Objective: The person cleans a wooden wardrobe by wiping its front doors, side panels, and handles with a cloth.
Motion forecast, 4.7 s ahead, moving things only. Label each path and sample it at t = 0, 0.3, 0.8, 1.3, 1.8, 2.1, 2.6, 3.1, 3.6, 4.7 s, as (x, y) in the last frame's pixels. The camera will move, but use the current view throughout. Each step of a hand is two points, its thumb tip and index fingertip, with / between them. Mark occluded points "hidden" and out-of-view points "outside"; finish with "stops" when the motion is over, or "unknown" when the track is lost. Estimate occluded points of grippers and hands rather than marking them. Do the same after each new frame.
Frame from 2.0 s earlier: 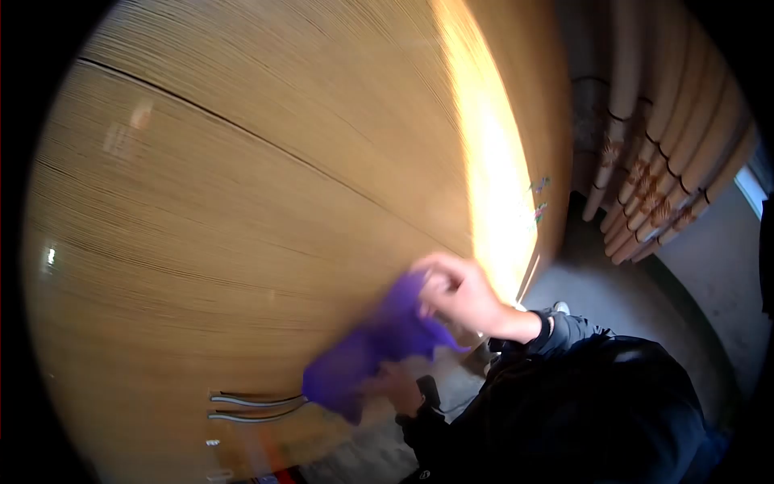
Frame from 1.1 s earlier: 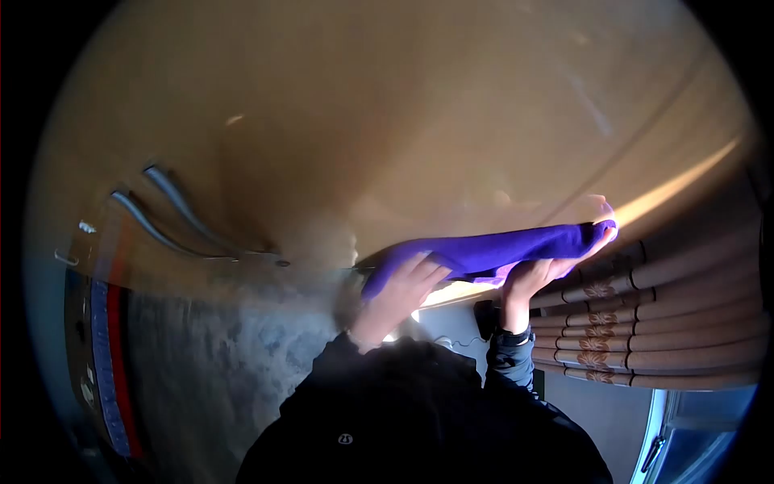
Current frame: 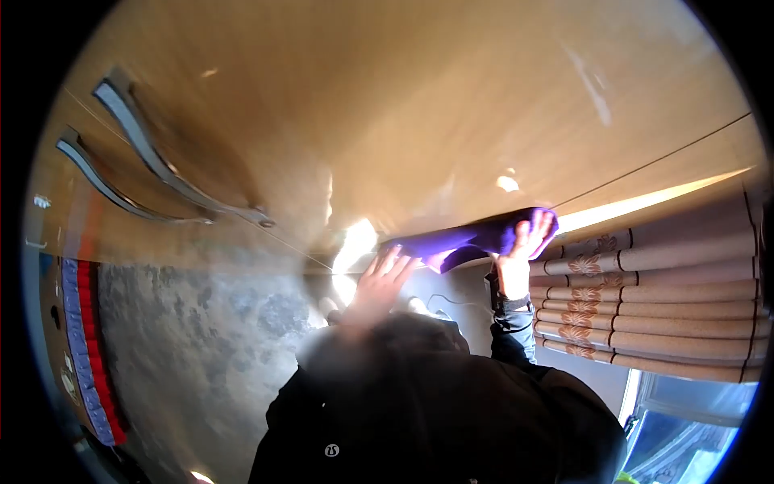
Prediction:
purple cloth: (466, 241) (508, 250) (408, 251) (246, 270) (148, 267) (115, 263) (92, 255) (73, 259) (67, 258) (37, 230)
left hand: (395, 280)/(412, 257) (448, 280)/(456, 262) (366, 287)/(351, 266) (223, 304)/(211, 290) (141, 294)/(127, 286) (109, 276)/(96, 271) (89, 255)/(79, 247) (74, 273)/(65, 265) (68, 271)/(63, 264) unknown
right hand: (493, 227)/(504, 220) (549, 230)/(566, 213) (443, 251)/(426, 246) (280, 256)/(260, 252) (171, 259)/(157, 258) (136, 269)/(126, 269) (108, 264)/(100, 261) (81, 247)/(73, 244) (72, 241)/(65, 236) unknown

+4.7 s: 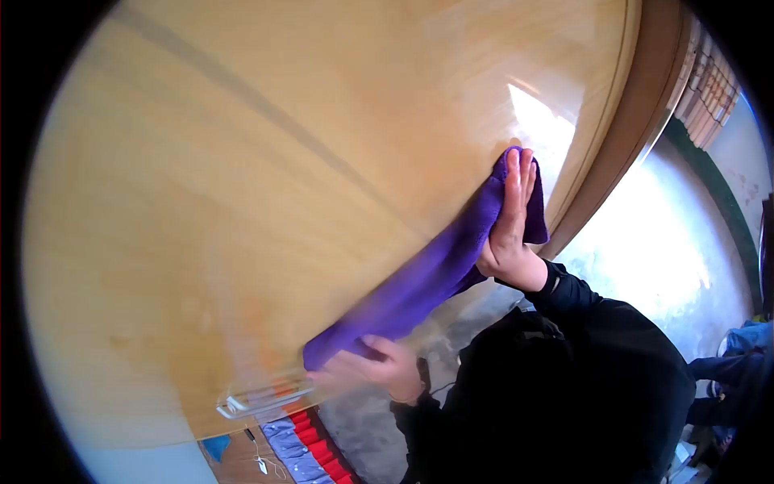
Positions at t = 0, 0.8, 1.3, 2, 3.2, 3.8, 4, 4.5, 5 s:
purple cloth: (433, 273) (538, 213) (573, 200) (556, 205) (538, 370) (513, 468) (484, 475) outside (324, 469)
left hand: (367, 337)/(322, 345) (508, 228)/(461, 236) (544, 215)/(522, 213) (493, 244)/(480, 238) (505, 362)/(492, 359) (463, 469)/(472, 449) (442, 482)/(444, 464) outside (298, 470)/(296, 466)
right hand: (473, 212)/(506, 164) (569, 156)/(571, 132) (596, 147)/(605, 127) (600, 156)/(616, 123) (583, 392)/(593, 380) (551, 464)/(558, 458) (520, 470)/(525, 464) outside (357, 471)/(357, 465)

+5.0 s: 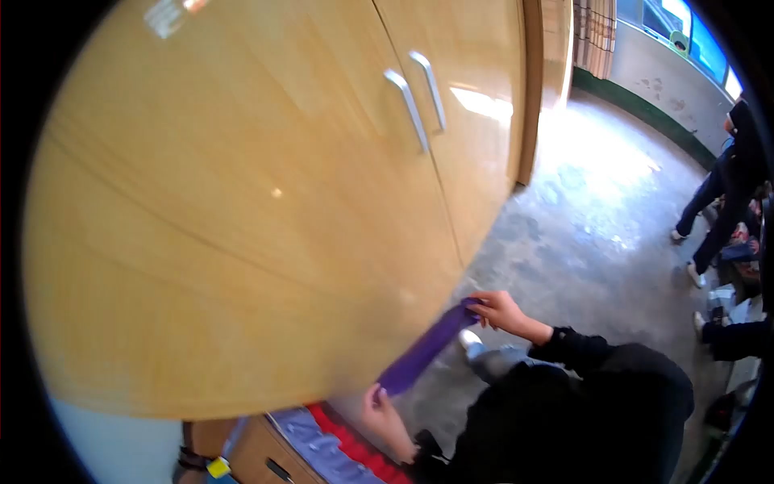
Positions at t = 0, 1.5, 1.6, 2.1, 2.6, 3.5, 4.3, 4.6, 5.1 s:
purple cloth: (426, 348) (236, 361) (242, 347) (310, 225) (411, 256) (246, 364) (300, 388) (273, 379) (370, 285)
left hand: (384, 391)/(380, 386) (246, 367)/(199, 384) (249, 355)/(206, 374) (301, 249)/(250, 271) (407, 281)/(404, 267) (265, 401)/(254, 393) (295, 413)/(288, 403) (252, 394)/(245, 392) (344, 273)/(340, 264)
right hand: (473, 305)/(468, 304) (253, 337)/(236, 315) (257, 318)/(240, 291) (327, 200)/(327, 162) (426, 234)/(441, 222) (233, 353)/(213, 333) (321, 372)/(312, 353) (321, 361)/(310, 337) (415, 309)/(399, 275)

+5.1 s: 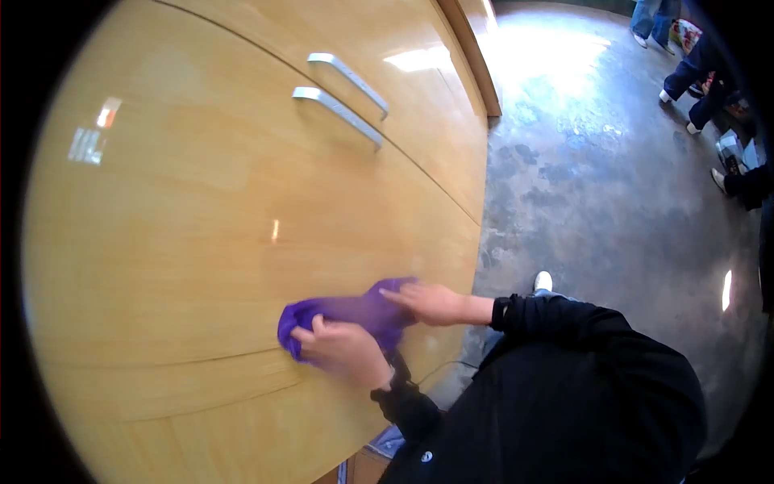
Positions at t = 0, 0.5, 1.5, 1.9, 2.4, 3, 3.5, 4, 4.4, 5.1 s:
purple cloth: (357, 317) (439, 196) (412, 7) outside outside (427, 20) outside hidden hidden hidden
left hand: (322, 323)/(314, 317) (407, 218)/(400, 205) (418, 55)/(403, 52) outside outside (415, 31)/(398, 19) outside unknown
right hand: (419, 312)/(386, 289) (502, 195)/(483, 162) outside outside outside (433, 20)/(419, 7) outside unknown

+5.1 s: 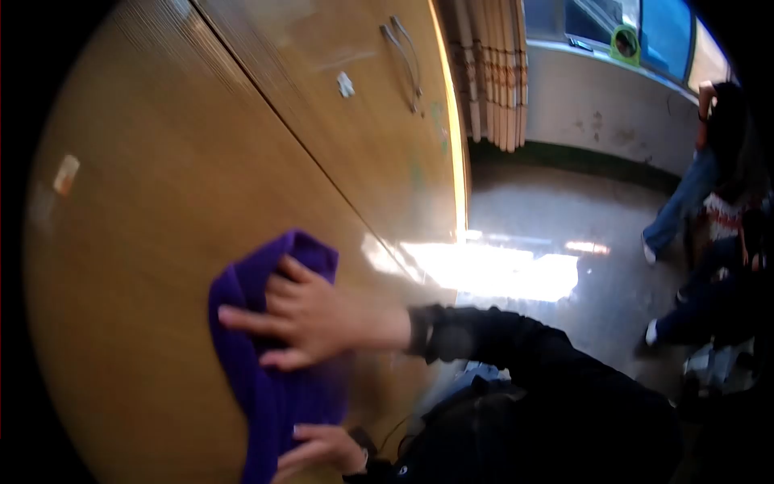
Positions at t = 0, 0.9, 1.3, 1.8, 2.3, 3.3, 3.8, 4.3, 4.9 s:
purple cloth: (278, 363) (308, 188) (358, 102) (344, 88) (353, 142) (339, 236) (399, 149) (390, 160) (358, 232)
left hand: (292, 426)/(270, 465) (292, 218)/(273, 213) (343, 134)/(331, 124) (337, 116)/(325, 105) (348, 142)/(324, 133) (361, 270)/(343, 288) (418, 165)/(406, 181) (405, 197)/(395, 204) (384, 263)/(379, 273)
right hand: (266, 359)/(223, 307) (333, 177)/(305, 153) (370, 88)/(355, 73) (356, 75)/(342, 59) (372, 143)/(368, 111) (356, 204)/(332, 203) (405, 135)/(391, 127) (389, 156)/(375, 139) (350, 233)/(336, 234)

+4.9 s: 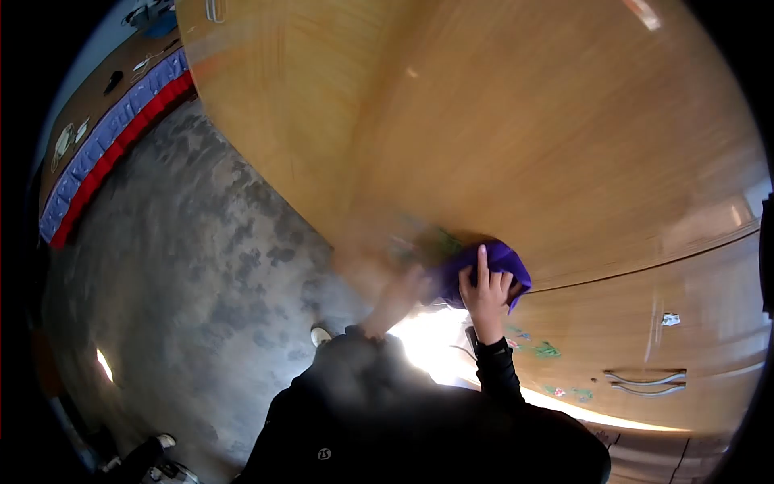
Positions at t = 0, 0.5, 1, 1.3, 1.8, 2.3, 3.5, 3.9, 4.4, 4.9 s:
purple cloth: (474, 273) (360, 197) (311, 89) (273, 51) outside (276, 12) (295, 63) (268, 11) (249, 38) (235, 37)
left hand: (427, 283)/(420, 273) (309, 215)/(305, 211) (260, 101)/(260, 100) (238, 61)/(239, 62) outside (270, 21)/outside (278, 69)/(277, 62) (258, 21)/(258, 5) (237, 41)/(237, 39) (217, 52)/(218, 50)
right hand: (474, 264)/(480, 247) (377, 183)/(373, 161) (322, 92)/(331, 70) (287, 49)/(295, 30) (270, 3)/outside (300, 28)/(321, 11) (314, 77)/(337, 56) (283, 19)/outside (258, 49)/(272, 29) (238, 33)/(240, 20)

